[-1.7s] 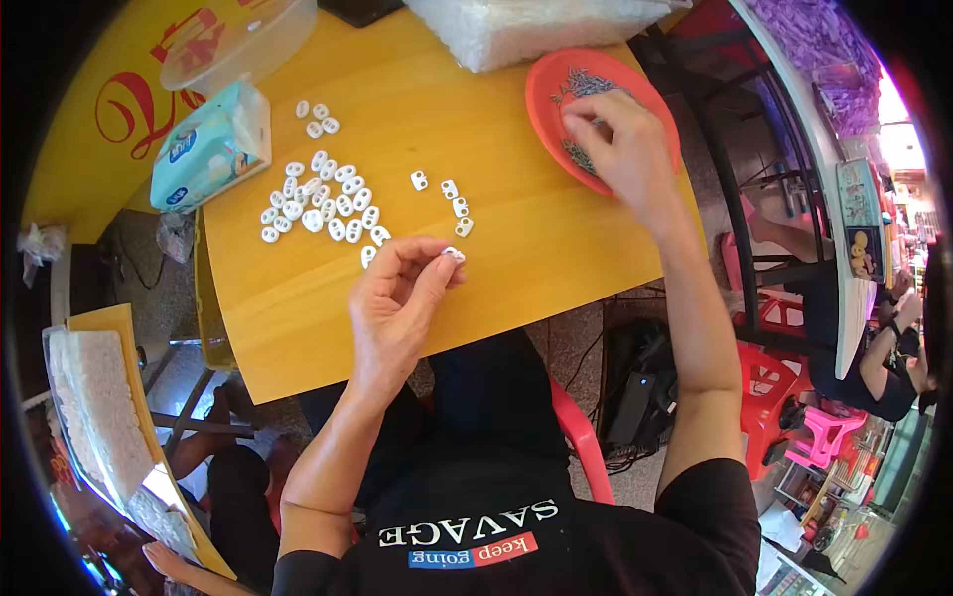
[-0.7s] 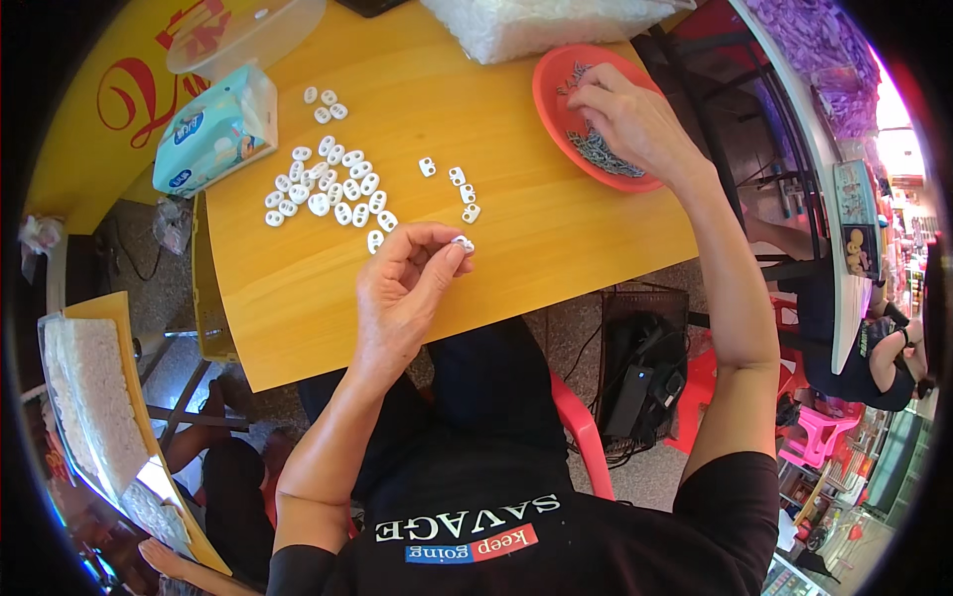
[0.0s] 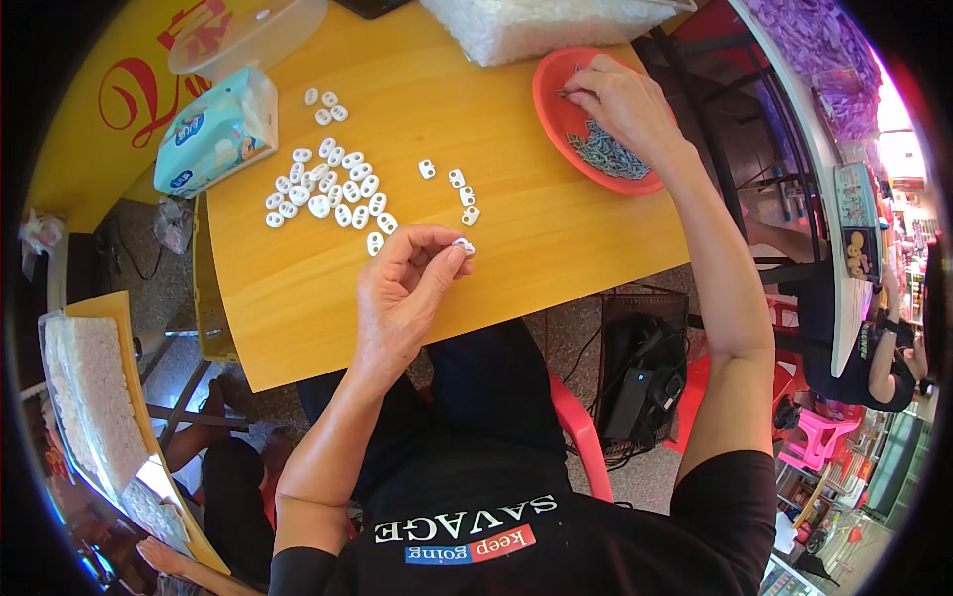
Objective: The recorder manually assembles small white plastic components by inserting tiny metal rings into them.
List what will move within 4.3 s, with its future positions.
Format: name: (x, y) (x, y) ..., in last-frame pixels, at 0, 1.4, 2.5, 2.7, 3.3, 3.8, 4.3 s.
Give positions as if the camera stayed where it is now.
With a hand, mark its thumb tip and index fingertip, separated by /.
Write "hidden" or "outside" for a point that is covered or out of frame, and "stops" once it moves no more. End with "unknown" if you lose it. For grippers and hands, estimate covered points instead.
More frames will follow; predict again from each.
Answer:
small white plastic insert: (465, 247) (433, 274) (427, 264) (430, 277) (440, 307) (385, 294) (352, 283)
white oval plastic shell: (387, 223) (387, 223) (387, 223) (387, 223) (387, 223) (387, 223) (399, 206)
tiny metal spring: (563, 94) hidden (442, 257) (433, 263) (412, 281) (396, 293) (362, 276)
left hand: (458, 253)/(456, 236) (424, 281)/(429, 270) (420, 273)/(427, 260) (428, 288)/(432, 274) (440, 318)/(440, 303) (382, 304)/(383, 298) (352, 289)/(355, 283)
right hand: (578, 93)/(578, 87) (453, 255)/(443, 252) (452, 254)/(450, 246) (453, 272)/(459, 264) (460, 305)/(468, 298) (404, 276)/(403, 276) (404, 211)/(418, 202)

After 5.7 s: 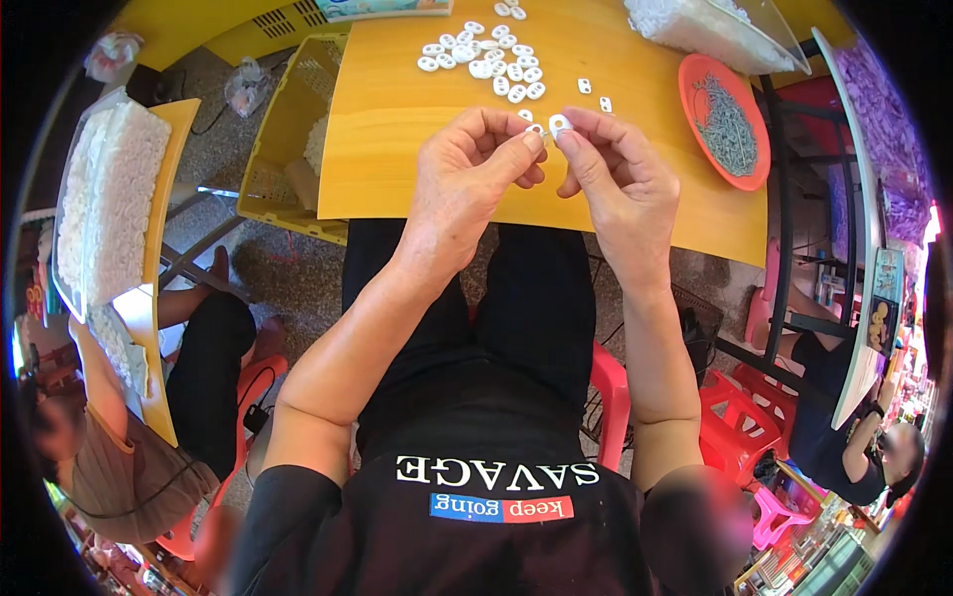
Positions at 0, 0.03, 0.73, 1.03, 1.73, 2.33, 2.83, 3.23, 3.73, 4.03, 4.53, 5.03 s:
small white plastic insert: (535, 131) (536, 132) (545, 139) (530, 158) hidden hidden hidden hidden hidden hidden hidden hidden
white oval plastic shell: (560, 125) (555, 127) (558, 130) (540, 148) (442, 157) (296, 115) hidden hidden hidden hidden hidden hidden
small white plastic insert: (584, 85) (584, 85) (584, 85) (584, 85) (584, 85) (584, 85) (580, 85) (574, 82) (570, 90) (568, 107) (573, 127) (574, 139)
left hand: (535, 135)/(533, 136) (535, 135)/(533, 135) (537, 143)/(542, 134) (518, 156)/(546, 134) (420, 169)/(479, 162) (289, 114)/(274, 96) (468, 136)/(478, 104) (526, 148)/(538, 128) (543, 126)/(544, 112) (557, 123)/(553, 111) (559, 136)/(560, 125) (559, 145)/(559, 138)
right hand: (571, 138)/(572, 112) (568, 139)/(568, 115) (568, 140)/(562, 115) (563, 154)/(561, 104) (463, 178)/(485, 81) (608, 101)/(608, 92) (594, 86)/(598, 85) (587, 87)/(590, 85) (586, 91)/(571, 84) (580, 113)/(578, 100) (578, 140)/(581, 132) (583, 150)/(576, 154)

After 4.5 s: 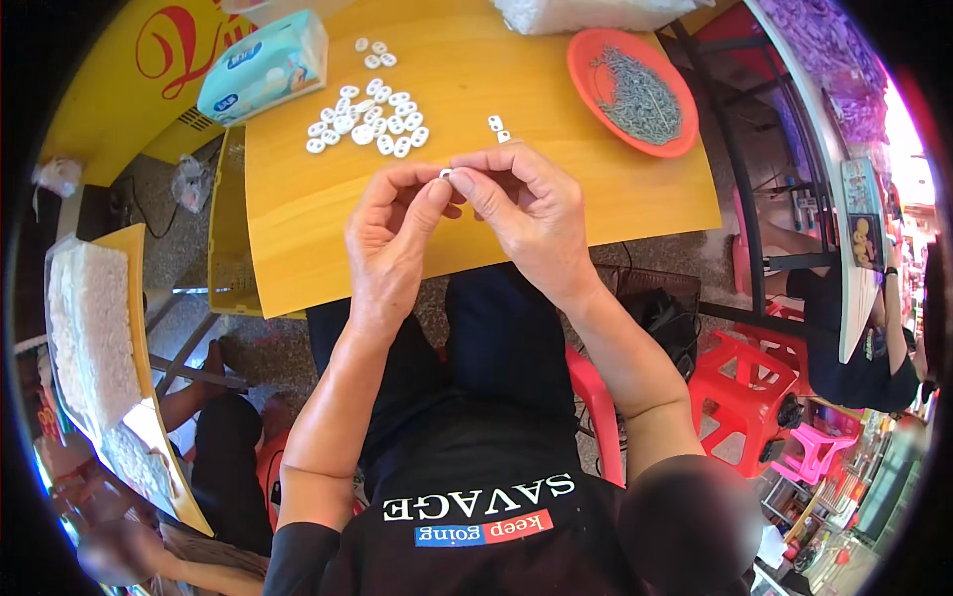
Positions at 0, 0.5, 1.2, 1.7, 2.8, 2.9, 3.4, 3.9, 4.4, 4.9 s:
small white plastic insert: (445, 174) (457, 178) (464, 184) (465, 190) (425, 184) (424, 186) (420, 185) (429, 184) (425, 186) (436, 185)
left hand: (441, 185)/(442, 170) (446, 191)/(448, 181) (456, 201)/(460, 193) (459, 208)/(462, 201) (446, 182)/(450, 173) (448, 182)/(451, 174) (449, 181)/(450, 178) (456, 177)/(459, 176) (457, 180)/(458, 178) (455, 179)/(455, 183)
right hand: (461, 181)/(462, 171) (472, 188)/(469, 191) (639, 75)/(639, 71) (622, 75)/(625, 73) (474, 163)/(465, 163) (475, 162)/(466, 163) (464, 169)/(465, 170) (478, 162)/(479, 157) (475, 168)/(483, 167) (484, 160)/(487, 157)

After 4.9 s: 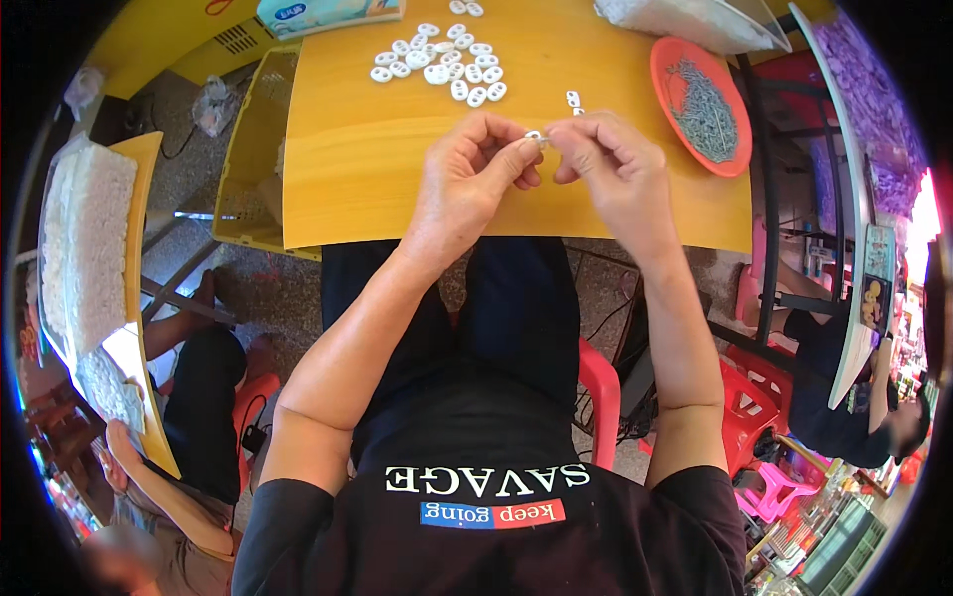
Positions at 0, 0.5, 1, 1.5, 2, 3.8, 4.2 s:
small white plastic insert: (536, 139) (525, 129) (567, 191) (475, 139) (497, 146) (505, 132) (506, 133)
white oval plastic shell: (484, 125) (484, 125) (484, 125) (494, 117) (526, 117) (537, 119) (522, 127)
tiny metal spring: (546, 139) (539, 127) (583, 194) (550, 168) (511, 139) (519, 129) hidden
left hand: (533, 141)/(529, 145) (521, 132)/(519, 132) (559, 194)/(557, 187) (470, 149)/(473, 144) (494, 154)/(494, 143) (505, 134)/(506, 136) (509, 134)/(507, 137)
right hand: (566, 131)/(566, 128) (578, 92)/(589, 91) (532, 96)/(532, 86) (508, 123)/(507, 109) (544, 112)/(531, 109) (550, 126)/(540, 103) (537, 133)/(530, 110)

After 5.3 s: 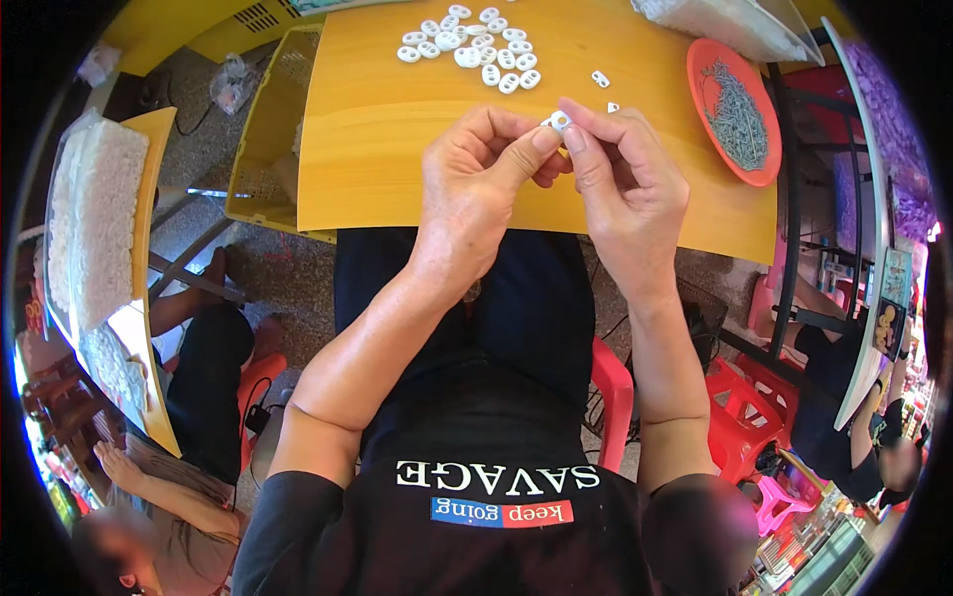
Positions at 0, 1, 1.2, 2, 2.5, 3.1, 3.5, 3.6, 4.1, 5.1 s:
small white plastic insert: (548, 127) hidden hidden hidden (518, 134) (510, 124) (528, 134) (530, 135) (531, 140) (510, 130)
white oval plastic shell: (560, 122) (558, 155) (532, 163) (534, 133) (570, 115) (554, 135) (542, 150) (542, 150) (542, 150) (551, 118)
left hand: (555, 133)/(550, 140) (544, 160)/(599, 165) (513, 176)/(583, 174) (522, 146)/(514, 147) (508, 133)/(512, 138) (501, 122)/(510, 131) (522, 136)/(523, 147) (524, 138)/(524, 148) (527, 147)/(520, 149) (507, 131)/(507, 139)
right hand: (574, 134)/(569, 110) (569, 169)/(610, 69) (553, 175)/(588, 69) (545, 148)/(544, 121) (582, 122)/(572, 98) (549, 144)/(554, 133) (557, 137)/(564, 121) (556, 137)/(565, 123) (553, 141)/(557, 145) (564, 119)/(553, 101)

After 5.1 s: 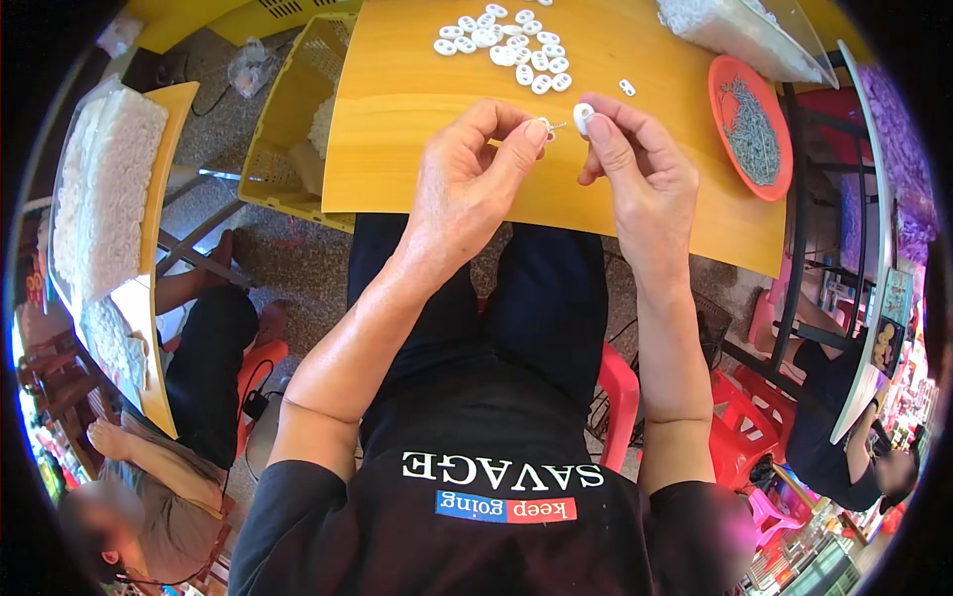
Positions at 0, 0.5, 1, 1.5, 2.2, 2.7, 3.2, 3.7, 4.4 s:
white oval plastic shell: (584, 119) (583, 121) (575, 118) (563, 119) (573, 131) (558, 116) hidden hidden hidden
small white plastic insert: (627, 86) (627, 86) (627, 86) (627, 86) (627, 86) (627, 86) (627, 86) (621, 85) (595, 121)
left hand: (542, 128)/(539, 136) (550, 128)/(547, 138) (554, 130)/(551, 137) (557, 135)/(550, 139) (570, 142)/(609, 129) (548, 117)/(588, 109) (294, 73)/(276, 44) (554, 120)/(564, 92) (588, 134)/(592, 133)
right hand: (596, 121)/(586, 103) (594, 123)/(588, 106) (584, 125)/(579, 105) (578, 132)/(571, 113) (599, 141)/(626, 67) (601, 136)/(612, 61) (659, 99)/(657, 90) (627, 94)/(627, 86) (605, 126)/(606, 101)

